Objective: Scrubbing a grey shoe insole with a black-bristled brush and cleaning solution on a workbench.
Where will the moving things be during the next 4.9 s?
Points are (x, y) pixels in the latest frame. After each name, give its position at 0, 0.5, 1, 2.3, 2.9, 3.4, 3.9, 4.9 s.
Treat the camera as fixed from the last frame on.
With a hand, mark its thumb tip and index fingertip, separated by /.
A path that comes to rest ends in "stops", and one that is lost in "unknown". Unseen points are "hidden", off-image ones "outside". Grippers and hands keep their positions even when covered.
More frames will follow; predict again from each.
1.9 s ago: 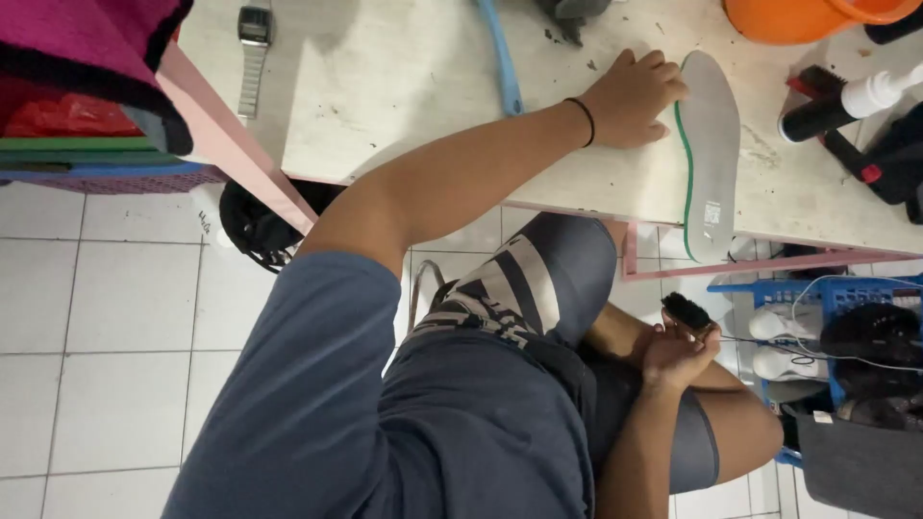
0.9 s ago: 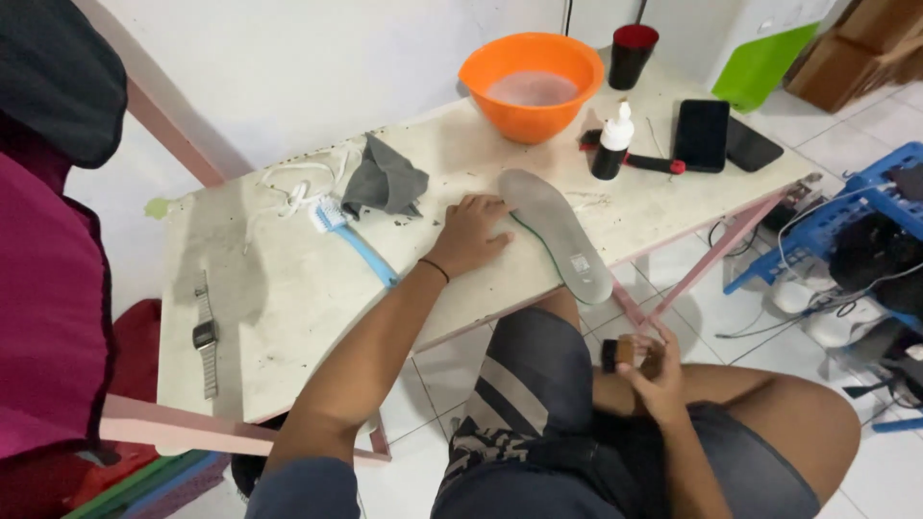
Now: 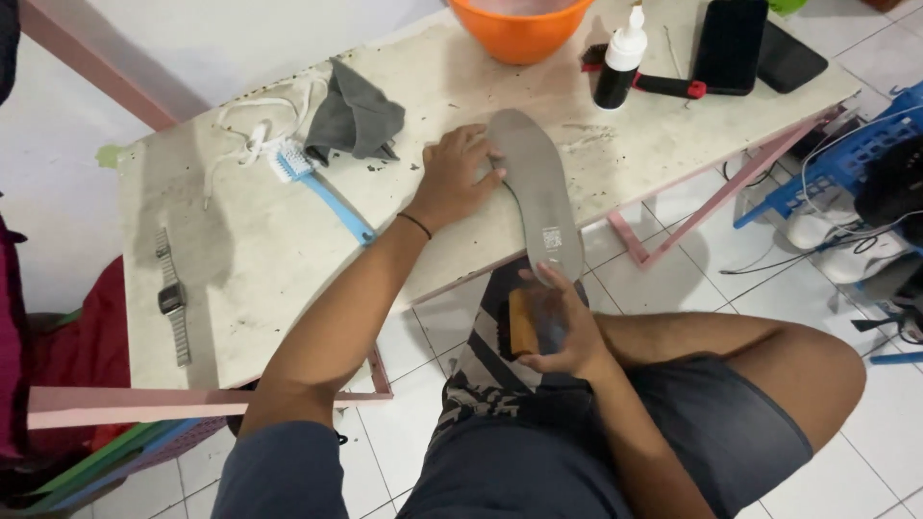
grey shoe insole: (541, 195) (538, 194) (533, 196) (517, 200) (475, 239) (452, 262) (422, 272) (424, 281)
wooden brush with black bristles: (518, 324) (520, 332) (516, 328) (518, 344) (503, 376) (514, 384) (555, 319) (550, 324)
left hand: (501, 171)/(499, 161) (511, 172)/(495, 116) (532, 195)/(490, 105) (495, 164)/(494, 141) (416, 187)/(397, 189) (446, 292)/(438, 254) (392, 298)/(403, 275) (397, 288)/(397, 266)
right hand: (518, 356)/(539, 266) (520, 368)/(548, 291) (521, 364)/(553, 280) (518, 377)/(525, 313) (507, 407)/(503, 340) (520, 410)/(505, 344) (588, 360)/(575, 281) (576, 348)/(561, 301)

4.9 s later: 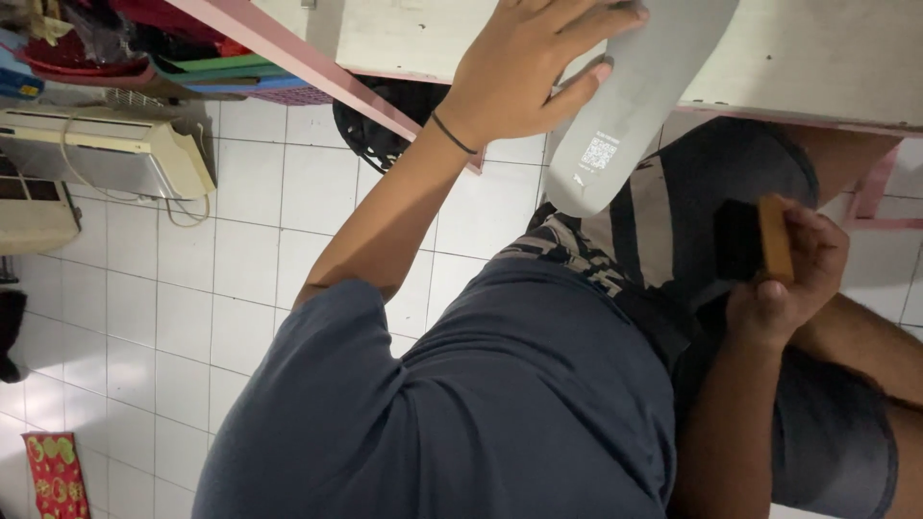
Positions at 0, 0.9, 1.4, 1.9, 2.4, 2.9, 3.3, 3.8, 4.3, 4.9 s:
grey shoe insole: (649, 72) (650, 63) (651, 58) (806, 28) (793, 41) outside (785, 45) (798, 16) (806, 12) (796, 30)
wooden brush with black bristles: (757, 241) (746, 236) (746, 243) (741, 216) outside (796, 28) outside (842, 5) outside outside
right hand: (767, 292)/(801, 222) (752, 283)/(792, 217) (745, 284)/(782, 221) (705, 268)/(782, 203) (845, 11)/outside (746, 57)/(794, 17) outside (795, 28)/(826, 15) outside outside

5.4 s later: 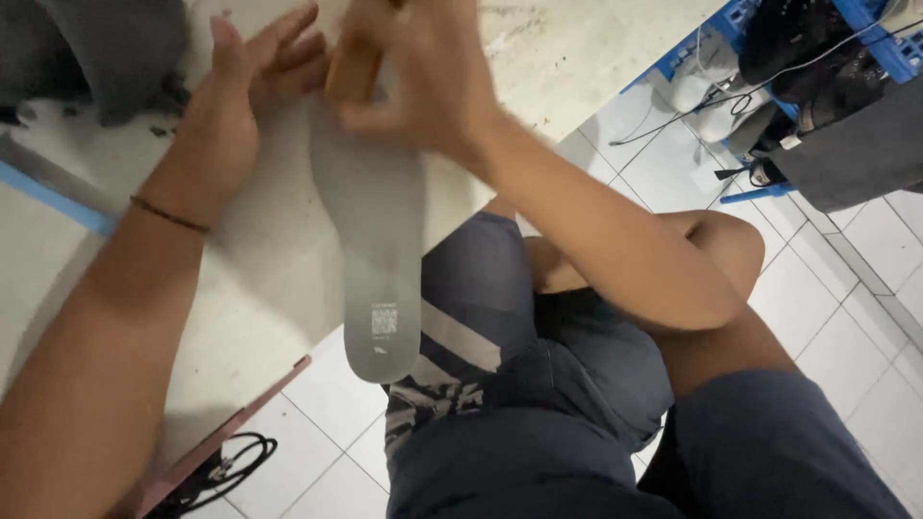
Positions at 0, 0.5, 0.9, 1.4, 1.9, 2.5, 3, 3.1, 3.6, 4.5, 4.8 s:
grey shoe insole: (375, 205) (368, 205) (373, 208) (371, 206) (361, 218) (355, 224) (355, 229) (354, 231) (334, 226) (313, 238) (297, 238)
wooden brush with black bristles: (356, 61) (340, 61) (355, 102) (374, 65) (379, 155) (390, 208) (392, 200) (398, 239) (404, 184) (376, 220) (367, 277)
left hand: (217, 40)/(308, 4) (205, 54)/(311, 5) (213, 50)/(313, 16) (265, 74)/(338, 45) (266, 75)/(336, 48) (278, 86)/(339, 57) (326, 92)/(356, 64) (325, 89)/(351, 64) (356, 141)/(346, 50) (348, 130)/(336, 36) (333, 113)/(316, 22)
right hand: (329, 116)/(337, 63) (326, 98)/(329, 43) (351, 155)/(344, 109) (355, 133)/(350, 89) (381, 197)/(359, 122) (389, 256)/(360, 176) (389, 244)/(387, 198) (406, 273)/(394, 181) (377, 269)/(378, 184) (376, 268)/(354, 207) (376, 334)/(359, 279)

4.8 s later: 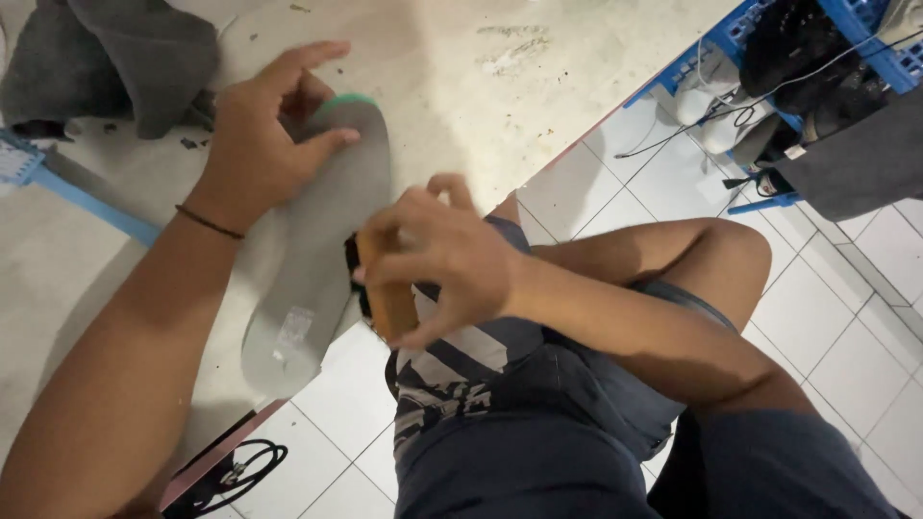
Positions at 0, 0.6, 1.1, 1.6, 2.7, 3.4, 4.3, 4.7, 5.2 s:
grey shoe insole: (317, 245) (297, 232) (380, 195) (391, 201) (391, 168) (386, 188) (401, 187) (409, 186) (409, 185)
wooden brush with black bristles: (382, 281) (372, 250) (410, 234) (421, 153) (388, 243) (399, 183) (401, 274) (402, 288) (415, 256)
left hand: (352, 130)/(338, 48) (346, 112)/(333, 60) (370, 129)/(341, 55) (349, 169)/(363, 118) (353, 166)/(370, 119) (359, 167)/(371, 119) (366, 200)/(375, 121) (376, 220)/(376, 122) (381, 222)/(377, 122)
right hand: (390, 335)/(374, 282) (381, 303)/(372, 265) (406, 285)/(390, 209) (399, 214)/(413, 156) (367, 266)/(373, 221) (375, 227)/(417, 183) (398, 309)/(398, 245) (391, 308)/(389, 250) (398, 310)/(407, 256)

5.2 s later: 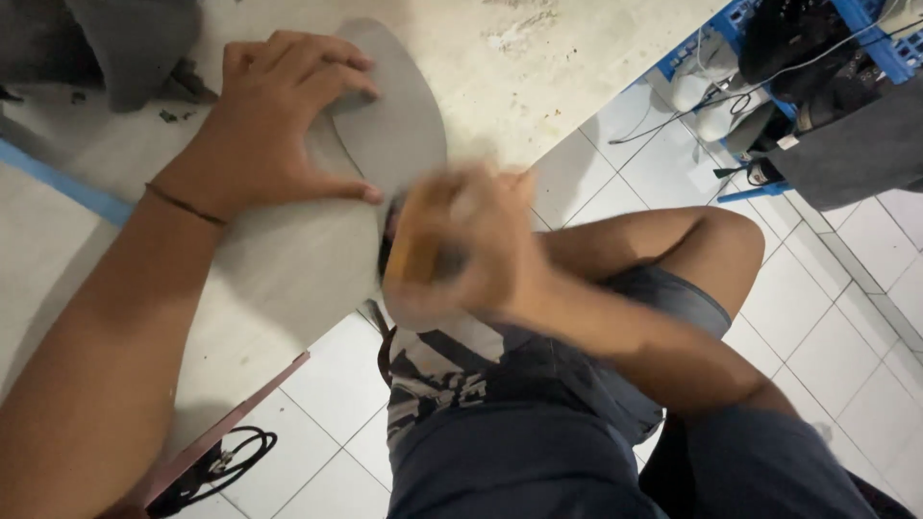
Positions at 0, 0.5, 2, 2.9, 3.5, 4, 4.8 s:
grey shoe insole: (407, 166) hidden (441, 143) (457, 152) (450, 156) (427, 152) (421, 142)
wooden brush with black bristles: (415, 242) (472, 132) (460, 217) (509, 120) (498, 115) (458, 215) (520, 103)
right hand: (396, 299)/(407, 242) (432, 193)/(478, 130) (439, 258)/(454, 187) (484, 182)/(524, 108) (455, 181)/(495, 105) (453, 253)/(462, 184) (486, 157)/(504, 118)

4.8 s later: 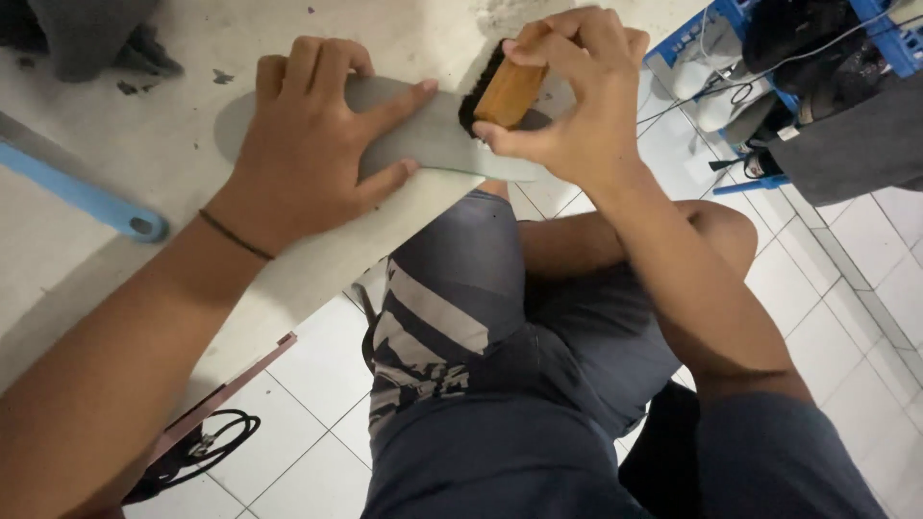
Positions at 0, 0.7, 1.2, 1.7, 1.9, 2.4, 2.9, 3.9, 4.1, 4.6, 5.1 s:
grey shoe insole: (398, 127) (394, 127) (390, 116) (372, 115) (378, 106) (365, 106) (358, 106) (370, 97) (371, 101) (366, 97) (363, 99)
wooden brush with black bristles: (503, 88) (498, 122) (494, 99) (457, 145) (504, 71) (455, 146) (450, 131) (524, 93) (518, 115) (504, 136) (517, 149)
left hand: (420, 162)/(432, 81) (420, 153)/(423, 75) (412, 140)/(411, 66) (396, 130)/(398, 57) (391, 122)/(388, 49) (391, 123)/(387, 47) (388, 118)/(383, 46) stops
right hand: (466, 146)/(486, 104) (474, 174)/(500, 97) (469, 150)/(492, 83) (444, 180)/(458, 137) (459, 123)/(493, 62) (442, 172)/(458, 112) (435, 212)/(433, 141) (487, 144)/(516, 78) (491, 157)/(525, 90) (481, 172)/(514, 100) (517, 195)/(535, 119)

